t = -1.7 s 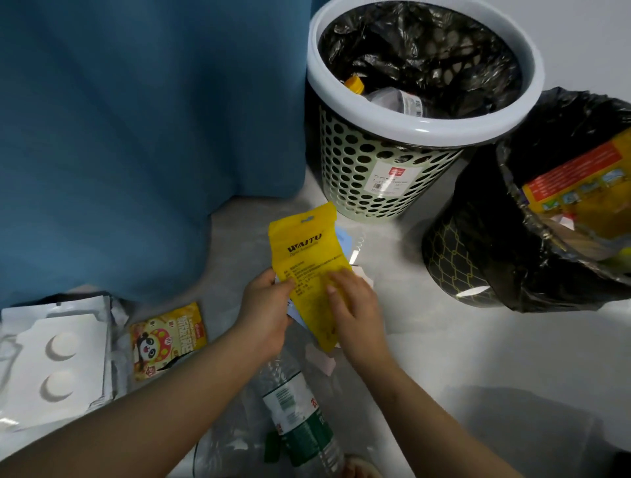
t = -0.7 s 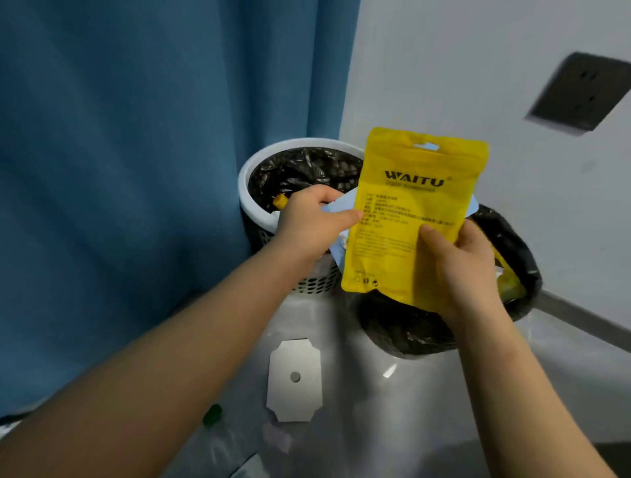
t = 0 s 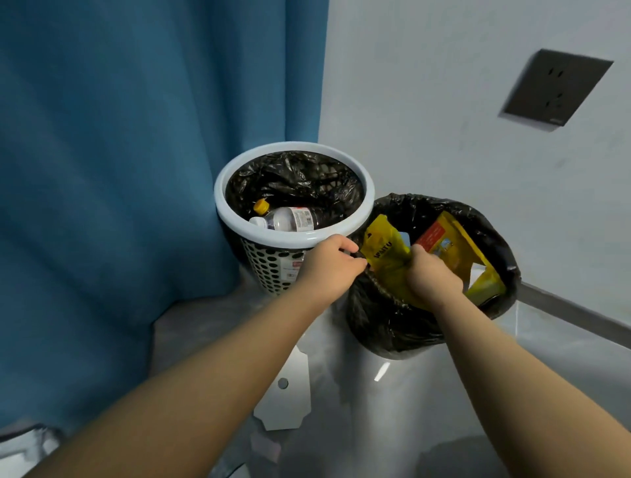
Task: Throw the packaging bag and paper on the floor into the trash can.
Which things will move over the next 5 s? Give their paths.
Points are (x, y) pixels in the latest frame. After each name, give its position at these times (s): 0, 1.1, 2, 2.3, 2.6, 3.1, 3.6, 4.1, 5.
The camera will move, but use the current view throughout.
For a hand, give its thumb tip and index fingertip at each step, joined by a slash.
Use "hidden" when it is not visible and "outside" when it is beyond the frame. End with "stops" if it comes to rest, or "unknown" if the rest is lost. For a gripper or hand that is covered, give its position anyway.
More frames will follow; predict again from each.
white card with one hole: (284, 389) (277, 384) (268, 385) (255, 386) (257, 393) (257, 391) (251, 338) (280, 272) (383, 269)
yellow panda snack packet: (70, 453) (70, 453) (70, 453) (70, 453) (71, 459) (82, 470) (131, 388) (205, 338) hidden
left hand: (364, 256)/(358, 246) (236, 394)/(241, 379) (188, 407)/(190, 389) (133, 427)/(143, 401) (135, 466)/(136, 410) (132, 432)/(129, 424) (195, 335)/(201, 336) (244, 287)/(227, 268) (351, 259)/(349, 245)
right hand: (416, 265)/(411, 259) (269, 399)/(285, 369) (273, 375)/(293, 355) (267, 374)/(263, 374) (268, 379)/(267, 373) (267, 378)/(263, 374) (255, 344)/(250, 332) (269, 311)/(280, 282) (401, 247)/(406, 225)

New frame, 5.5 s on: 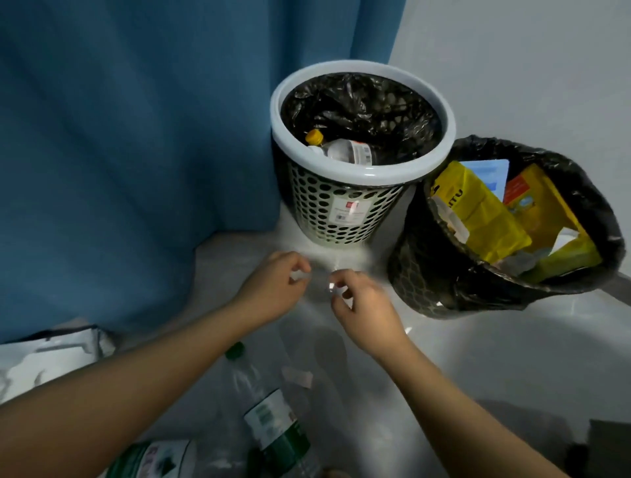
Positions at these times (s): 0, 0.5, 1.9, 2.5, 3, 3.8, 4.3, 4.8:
small clear plastic bag with pink label: (293, 376) (293, 376) (303, 289) (347, 259) (510, 187) (460, 245) (473, 225) (473, 225)
clear water bottle with green cap and label: (270, 419) (270, 419) (283, 375) (271, 387) stops
left hand: (305, 275)/(311, 267) (246, 346)/(247, 325) (271, 300)/(263, 286) (324, 260)/(325, 230) (489, 164)/(501, 167) (449, 210)/(456, 188) (392, 231)/(399, 216) (263, 296)/(269, 284)
right hand: (332, 296)/(327, 278) (286, 384)/(290, 351) (334, 307)/(329, 301) (376, 254)/(375, 245) (540, 182)/(596, 109) (459, 242)/(463, 238) (433, 201)/(442, 180) (279, 298)/(277, 280)

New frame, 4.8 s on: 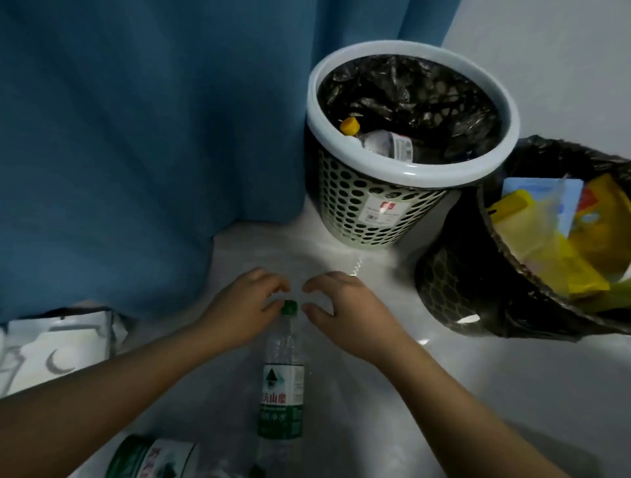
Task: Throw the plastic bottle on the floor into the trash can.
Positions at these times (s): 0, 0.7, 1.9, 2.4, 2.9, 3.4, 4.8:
clear water bottle with green cap and label: (282, 388) (281, 389) (300, 456) outside hidden outside outside
clear water bottle with green cap and label: (177, 460) (177, 460) outside outside hidden outside outside
left hand: (282, 296)/(289, 283) (223, 362)/(232, 348) outside/(242, 441) outside/(138, 416) unknown
right hand: (301, 303)/(299, 281) (261, 339)/(283, 292) (334, 453)/(353, 421) outside unknown

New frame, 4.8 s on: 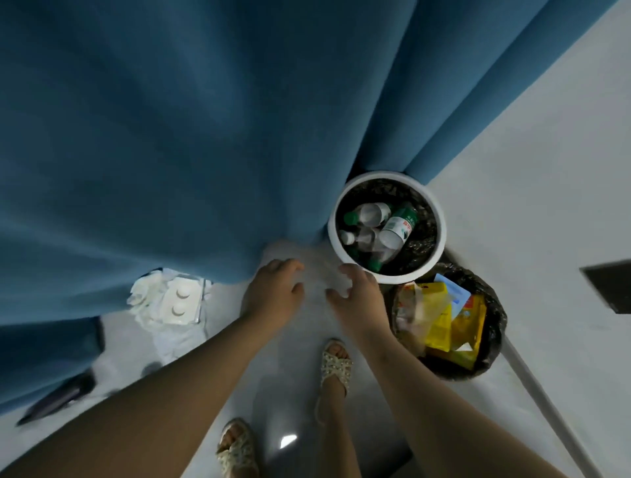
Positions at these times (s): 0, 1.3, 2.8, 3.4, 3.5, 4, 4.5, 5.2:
dark bottle with black cap: hidden outside (90, 409) (103, 396) (104, 398) (116, 401) (84, 445) outside
dark bottle with black cap: hidden outside outside (13, 435) (12, 438) (25, 435) outside outside
left hand: (299, 280)/(300, 262) outside (83, 433)/(75, 421) (78, 396)/(68, 388) (76, 397)/(74, 396) (62, 407)/(38, 424) (62, 455)/(54, 470) outside
right hand: (328, 287)/(336, 263) outside (109, 415)/(103, 386) (107, 404)/(106, 374) (108, 406)/(108, 376) (118, 409)/(120, 378) (89, 447)/(84, 410) outside

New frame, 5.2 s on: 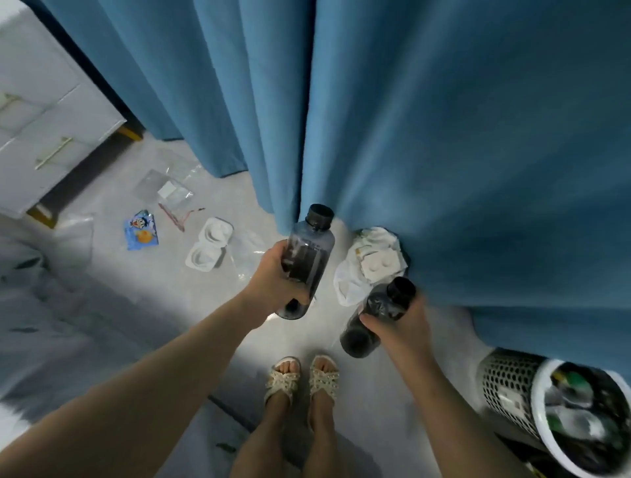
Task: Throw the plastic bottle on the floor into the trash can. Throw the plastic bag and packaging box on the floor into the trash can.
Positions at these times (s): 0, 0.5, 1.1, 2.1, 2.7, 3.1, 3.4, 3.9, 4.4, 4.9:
dark bottle with black cap: (376, 317) outside outside outside outside outside hidden hidden hidden hidden
dark bottle with black cap: (305, 262) (610, 385) outside outside (620, 418) (626, 419) (618, 419) (618, 419) hidden hidden
left hand: (308, 300)/(303, 252) (569, 410)/(569, 326) outside outside (601, 419)/(604, 413) (605, 428)/(610, 418) outside (630, 397)/(618, 361) (432, 347)/(419, 312) (348, 323)/(334, 291)
right hand: (359, 315)/(389, 284) (562, 447)/(616, 433) outside outside (604, 468)/(613, 465) (624, 466)/(629, 459) outside outside (482, 373)/(471, 333) (401, 329)/(390, 296)

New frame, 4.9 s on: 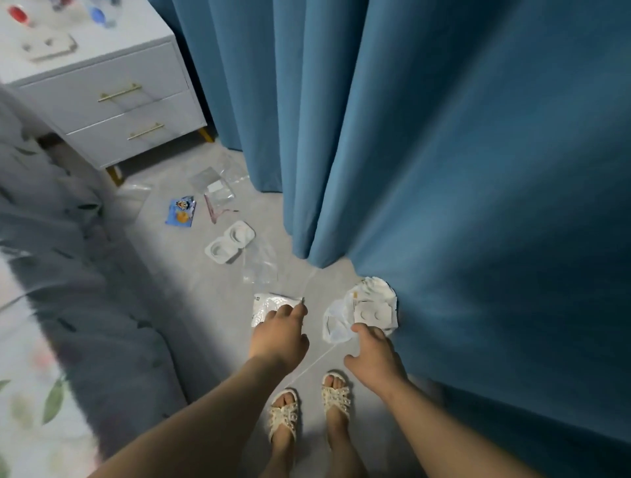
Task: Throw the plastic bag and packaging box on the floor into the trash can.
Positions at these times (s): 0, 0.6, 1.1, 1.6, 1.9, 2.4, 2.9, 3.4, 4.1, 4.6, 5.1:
white plastic bag with green print: (357, 306) (357, 306) (357, 306) (358, 304) (336, 309) (323, 289) (338, 290) (387, 362) outside outside outside
white cardboard insert with two holes: (374, 314) (374, 314) (374, 314) (357, 326) (342, 334) (323, 347) stops
left hand: (304, 330)/(304, 303) (328, 316)/(327, 300) (349, 318)/(344, 292) (334, 315)/(335, 297) (320, 311)/(320, 309) (302, 298)/(305, 302) (344, 302)/(344, 302) (393, 400)/(402, 397) outside outside outside
right hand: (347, 353)/(350, 326) (356, 324)/(357, 308) (365, 317)/(367, 288) (356, 321)/(361, 304) (347, 324)/(351, 321) (355, 310)/(359, 308) (370, 301)/(374, 295) (414, 355)/(408, 356) outside outside outside

